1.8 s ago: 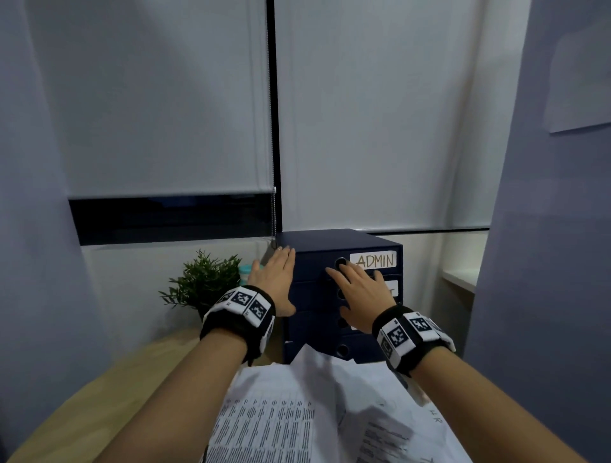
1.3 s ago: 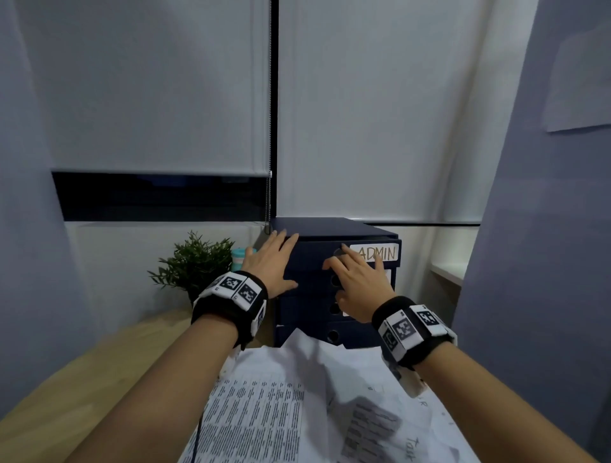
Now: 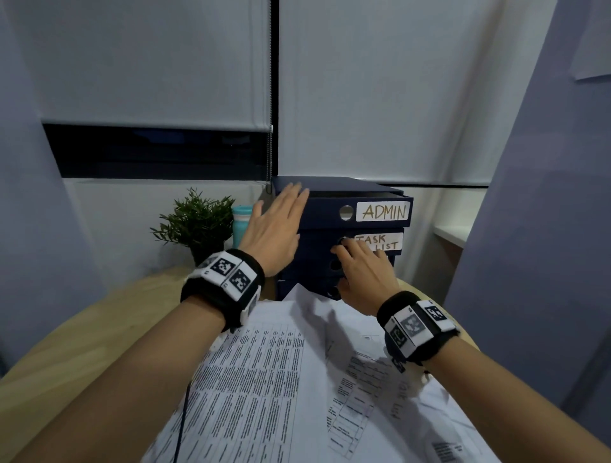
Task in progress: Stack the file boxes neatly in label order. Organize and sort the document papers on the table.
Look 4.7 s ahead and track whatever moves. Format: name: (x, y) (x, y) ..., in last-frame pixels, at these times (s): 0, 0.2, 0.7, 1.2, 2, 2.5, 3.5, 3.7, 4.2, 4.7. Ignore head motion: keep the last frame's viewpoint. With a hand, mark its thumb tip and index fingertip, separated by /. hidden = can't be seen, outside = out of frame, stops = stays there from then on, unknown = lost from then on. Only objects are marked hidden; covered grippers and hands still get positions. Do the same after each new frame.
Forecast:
navy file drawer labeled HR: (327, 268) (327, 268) (335, 266) (340, 277) (341, 287) stops
printed sheets marked HR: (250, 384) (250, 384) (250, 384) (250, 384) (250, 384) outside outside outside outside (214, 441)
left hand: (297, 235)/(304, 187) (300, 270)/(325, 223) (303, 280)/(323, 235) (303, 286)/(317, 238) (255, 353)/(237, 312) (253, 415)/(252, 364) (204, 347)/(186, 349) (211, 359)/(190, 358) (200, 367)/(212, 354) (206, 310)/(213, 296)
right hand: (341, 278)/(334, 252) (340, 296)/(339, 277) (327, 293)/(326, 272) (332, 302)/(328, 285) (345, 358)/(370, 342) (352, 363)/(352, 356) (355, 369)/(348, 362) (358, 377)/(346, 367) (339, 372)/(334, 361) (323, 302)/(320, 296)

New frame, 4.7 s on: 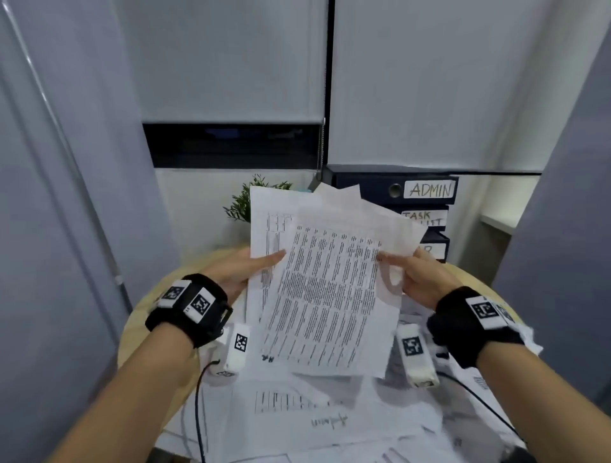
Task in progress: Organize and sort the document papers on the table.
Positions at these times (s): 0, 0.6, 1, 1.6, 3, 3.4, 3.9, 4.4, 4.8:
printed sheets marked HR: (327, 291) (346, 212) (342, 210) (334, 221) (335, 223) (334, 237) (326, 216) (344, 201) (330, 211)
left hand: (287, 255)/(287, 250) (290, 232)/(269, 225) (301, 224)/(287, 231) (289, 203)/(279, 196) (281, 160)/(274, 172) (278, 156)/(291, 167) (273, 138)/(291, 157) (321, 194)/(305, 171) (298, 175)/(285, 171)
right hand: (376, 257)/(373, 254) (399, 223)/(395, 219) (387, 244)/(394, 247) (346, 201)/(372, 155) (391, 219)/(381, 218) (370, 218)/(382, 190) (343, 199)/(354, 182) (378, 169)/(377, 170) (351, 211)/(350, 199)

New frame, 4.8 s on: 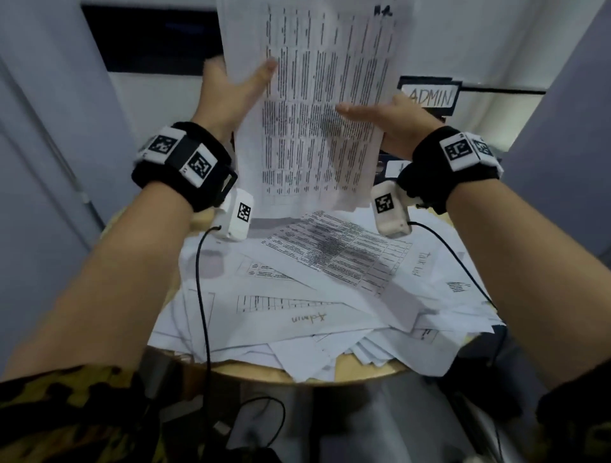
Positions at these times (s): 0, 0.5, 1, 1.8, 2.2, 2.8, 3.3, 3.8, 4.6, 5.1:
printed sheets marked HR: (315, 115) (315, 138) (312, 114) (300, 138) (301, 132) (308, 73) (189, 141) (175, 201) (201, 190) (201, 192)
left hand: (277, 59)/(262, 57) (287, 117)/(269, 105) (302, 55)/(281, 74) (243, 3)/(245, 35) outside/(218, 27) (248, 119)/(249, 116) (139, 167)/(129, 161) (120, 210)/(111, 198) (181, 211)/(192, 200) (185, 217)/(203, 210)
right hand: (339, 111)/(338, 97) (333, 136)/(334, 128) (336, 94)/(341, 86) (330, 106)/(327, 100) (335, 86)/(326, 106) (354, 10)/(351, 41) (205, 170)/(226, 174) (214, 210)/(212, 199) (212, 206)/(221, 204) (224, 202)/(222, 205)

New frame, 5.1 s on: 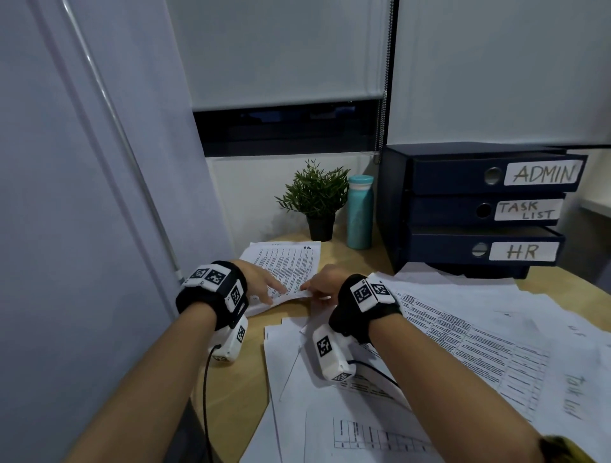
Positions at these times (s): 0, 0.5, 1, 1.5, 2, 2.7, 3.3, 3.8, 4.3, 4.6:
printed sheets marked HR: (282, 270) (286, 281) (275, 283) stops
printed sheets marked Admin: (372, 434) (372, 434) (372, 434) (372, 434) (435, 383) (446, 148) (472, 162) (481, 159) (447, 165) (444, 173)
printed sheets marked Task list: (473, 344) (473, 344) (473, 344) (447, 334) (441, 294) (406, 267) (417, 302) (424, 312) (417, 310) (415, 308)
left hand: (270, 302)/(284, 291) (272, 312)/(289, 286) (365, 308)/(349, 277) (380, 318)/(361, 268) (411, 259)/(400, 253) (355, 250)/(340, 249) (356, 282)/(340, 269) (366, 296)/(350, 280) (370, 272)/(354, 258) (361, 280)/(356, 270)
right hand: (307, 285)/(304, 286) (372, 289)/(381, 280) (464, 346)/(464, 294) (489, 317)/(482, 278) (487, 209)/(496, 182) (509, 236)/(491, 243) (571, 228)/(541, 220) (581, 230)/(552, 221) (525, 240)/(522, 223) (528, 239)/(529, 229)

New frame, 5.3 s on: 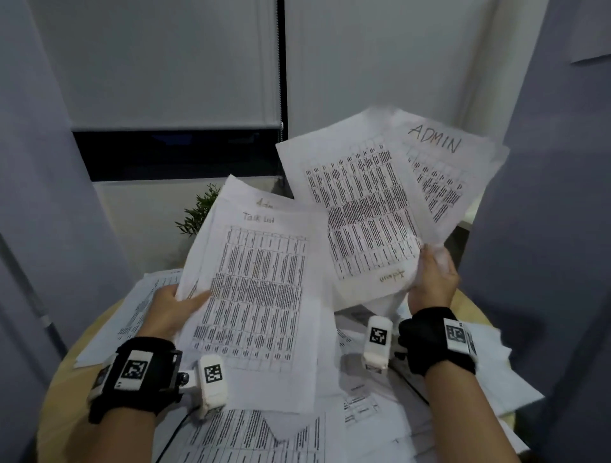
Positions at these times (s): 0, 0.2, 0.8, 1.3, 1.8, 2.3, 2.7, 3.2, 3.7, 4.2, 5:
printed sheets marked Admin: (382, 199) (381, 198) (404, 145) (271, 212) (267, 219) (262, 260) (273, 252) (263, 285) (264, 308) (269, 308) (264, 316)
printed sheets marked Task list: (256, 296) (260, 296) (266, 319) (275, 391) stops
left hand: (211, 293)/(207, 289) (212, 290)/(210, 289) (207, 278)/(206, 279) (134, 236)/(135, 228) (166, 222)/(190, 179) (208, 204)/(206, 228) (206, 246)/(223, 244) (182, 197)/(191, 174) (254, 198)/(270, 216) (246, 196)/(268, 217) (269, 234)/(269, 205)
right hand: (421, 246)/(421, 246) (420, 249)/(419, 244) (459, 199)/(455, 200) (365, 194)/(370, 193) (340, 174)/(342, 174) (325, 195)/(327, 204) (334, 197)/(337, 203) (318, 181)/(318, 188) (285, 175)/(287, 161) (287, 182)/(286, 178) (302, 183)/(302, 193)

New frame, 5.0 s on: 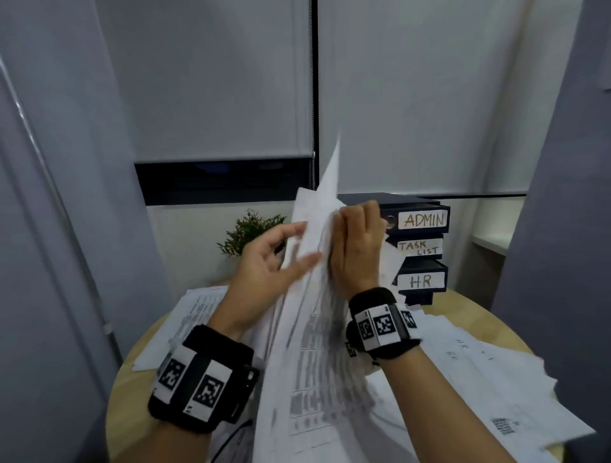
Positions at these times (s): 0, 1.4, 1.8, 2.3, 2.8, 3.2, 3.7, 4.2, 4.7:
printed sheets marked Admin: (310, 329) (307, 258) (312, 261) (267, 241) (192, 244) (208, 266) (257, 325) (252, 327) hidden
printed sheets marked Task list: (325, 393) (325, 393) (325, 393) (325, 393) (320, 358) (345, 336) (368, 305) (352, 313) (307, 319)
left hand: (312, 256)/(312, 231) (284, 235)/(272, 223) (296, 234)/(278, 219) (249, 265)/(242, 266) (188, 275)/(167, 282) (196, 296)/(186, 293) (227, 337)/(223, 326) (244, 306)/(224, 298) (270, 256)/(287, 265)
right hand: (341, 212)/(340, 221) (354, 219)/(349, 212) (341, 211)/(347, 201) (355, 269)/(363, 275) (364, 324)/(378, 326) (399, 305)/(398, 304) (428, 291)/(428, 289) (416, 294)/(416, 288) (367, 270)/(372, 265)

